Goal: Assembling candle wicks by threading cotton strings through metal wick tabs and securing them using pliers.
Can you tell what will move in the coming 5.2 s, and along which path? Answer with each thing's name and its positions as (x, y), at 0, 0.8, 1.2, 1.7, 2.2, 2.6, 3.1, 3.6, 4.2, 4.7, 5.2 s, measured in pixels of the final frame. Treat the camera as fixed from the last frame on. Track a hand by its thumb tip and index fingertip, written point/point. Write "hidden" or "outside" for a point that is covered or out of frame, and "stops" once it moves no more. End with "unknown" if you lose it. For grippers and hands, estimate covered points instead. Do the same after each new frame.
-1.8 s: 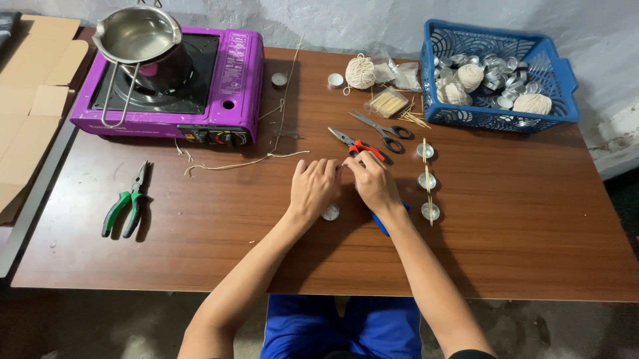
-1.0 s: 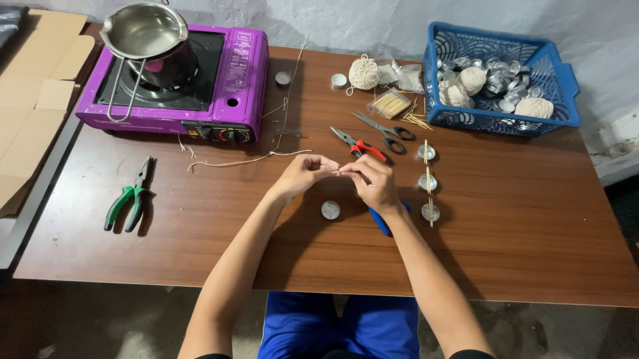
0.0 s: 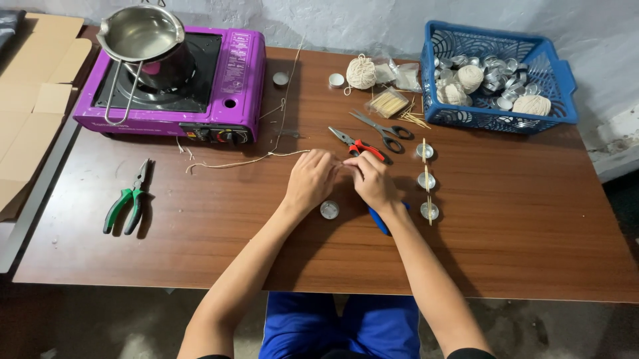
left hand: (336, 166)/(334, 164) (338, 168)/(339, 169) (344, 164)/(345, 152) (343, 165)/(342, 164) (343, 163)/(344, 161) (342, 163)/(342, 158) (340, 160)/(340, 161) (337, 162)/(340, 162) (342, 161)/(341, 161) (340, 159)/(338, 165) (336, 165)/(335, 171)

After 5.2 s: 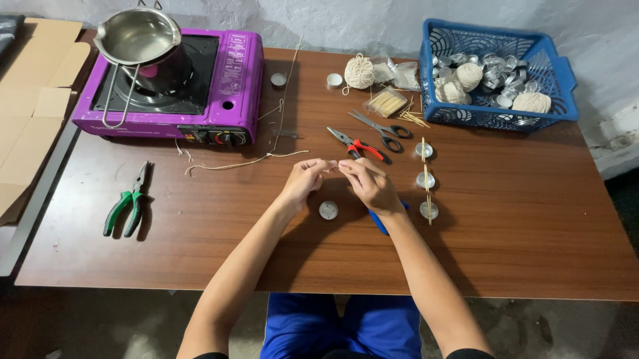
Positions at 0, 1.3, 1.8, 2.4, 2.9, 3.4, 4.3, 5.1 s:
red and black long-nose pliers: (354, 146) (355, 145) (357, 141) (352, 164) (350, 165) (352, 166) (352, 171) (353, 171)
wooden toothpick wick holder: (336, 165) (326, 157) (328, 150) (329, 145) (328, 145) (330, 146) stops
left hand: (335, 166)/(334, 172) (323, 149)/(323, 147) (325, 154)/(326, 142) (325, 153)/(322, 142) (323, 151)/(315, 138) (329, 150)/(331, 151) stops
right hand: (340, 168)/(339, 162) (358, 166)/(370, 146) (361, 149)/(372, 159) (359, 171)/(369, 188) (355, 171)/(357, 181) (358, 176)/(359, 180) (357, 182)/(360, 183) (358, 181)/(360, 187)

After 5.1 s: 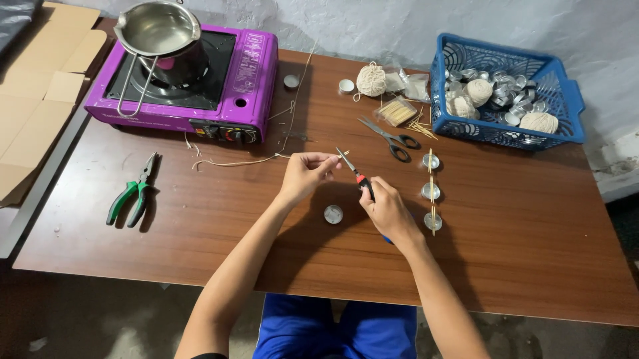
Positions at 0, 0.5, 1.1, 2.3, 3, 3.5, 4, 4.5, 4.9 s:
red and black long-nose pliers: (360, 178) (364, 174) (360, 178) (358, 177) (359, 173) (365, 159) stops
wooden toothpick wick holder: (341, 156) (338, 151) (342, 157) (342, 155) (337, 155) (322, 146) (317, 143) (334, 155) (351, 170)
short wick with metal tab: hidden hidden hidden hidden hidden (322, 172) (334, 174) (348, 177) (360, 177)
left hand: (339, 160)/(341, 158) (334, 151)/(339, 154) (336, 155)/(342, 164) (338, 156)/(344, 161) (331, 154)/(337, 161) (319, 147)/(321, 149) (316, 144)/(323, 146) (328, 151)/(327, 144) (343, 160)/(344, 164)
right hand: (365, 189)/(366, 195) (370, 185)/(375, 198) (363, 185)/(364, 196) (363, 187)/(366, 196) (363, 183)/(365, 187) (364, 172)/(373, 169) (323, 175)/(324, 167) (353, 180)/(350, 172) (360, 176)/(364, 170)

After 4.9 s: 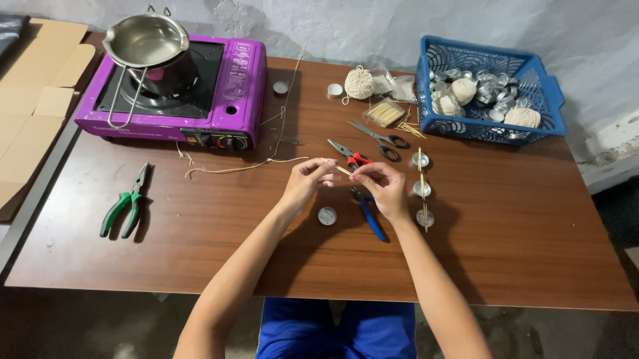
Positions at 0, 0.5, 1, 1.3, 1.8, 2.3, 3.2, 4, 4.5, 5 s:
wooden toothpick wick holder: (342, 171) (349, 172) (351, 176) (355, 178) (351, 178) (347, 175) stops
left hand: (334, 161)/(336, 166) (343, 169)/(343, 170) (346, 175)/(347, 175) (347, 177)/(346, 175) (347, 176)/(347, 174) (347, 179)/(346, 174) (338, 176)/(341, 174) (341, 177)/(343, 179) stops

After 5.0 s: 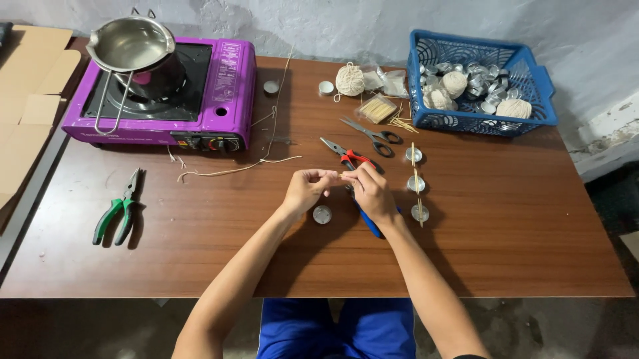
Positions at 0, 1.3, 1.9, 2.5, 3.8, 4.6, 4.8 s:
wooden toothpick wick holder: (339, 177) (335, 181) (332, 196) (327, 208) (322, 217) stops
short wick with metal tab: hidden (336, 183) (332, 197) (326, 210) (322, 216) stops
left hand: (337, 174)/(338, 176) (326, 174)/(327, 176) (319, 202)/(323, 192) (318, 208)/(315, 189) (322, 207)/(324, 190) (311, 228)/(316, 194) (313, 229)/(316, 196)
right hand: (341, 177)/(346, 176) (341, 189)/(340, 183) (339, 196)/(337, 194) (333, 218)/(331, 211) (321, 233)/(323, 225) (333, 232)/(331, 207) (330, 233)/(330, 206)

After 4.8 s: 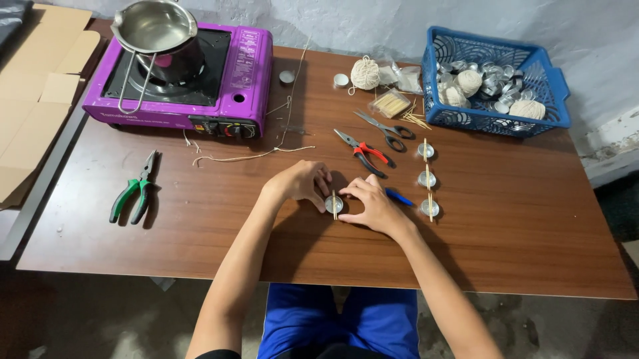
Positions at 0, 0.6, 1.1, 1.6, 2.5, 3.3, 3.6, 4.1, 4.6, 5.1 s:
small aluminium tealight cup: (333, 204) (337, 202) (427, 165) (452, 143) (461, 137) stops
small aluminium tealight cup: hidden hidden hidden hidden hidden (498, 84) (500, 75) (381, 154) (349, 197) (338, 191)
wooden toothpick wick holder: (334, 204) (337, 202) (427, 165) (451, 143) (461, 137) stops
short wick with metal tab: (333, 204) (337, 202) (427, 165) (451, 143) (461, 137) stops
left hand: (324, 216)/(328, 184) (323, 216)/(327, 186) (341, 182)/(332, 168) (343, 177)/(333, 167) (346, 177)/(338, 168) (355, 172)/(347, 164) (353, 174)/(346, 163) (333, 133)/(332, 115) (321, 140)/(313, 136) (330, 137)/(328, 133)
right hand: (340, 221)/(341, 196) (341, 216)/(340, 196) (425, 179)/(429, 160) (448, 159)/(450, 143) (495, 88)/(501, 84) (488, 92)/(498, 75) (488, 85)/(499, 65) (380, 159)/(380, 137) (340, 210)/(336, 186) (336, 208)/(336, 180)

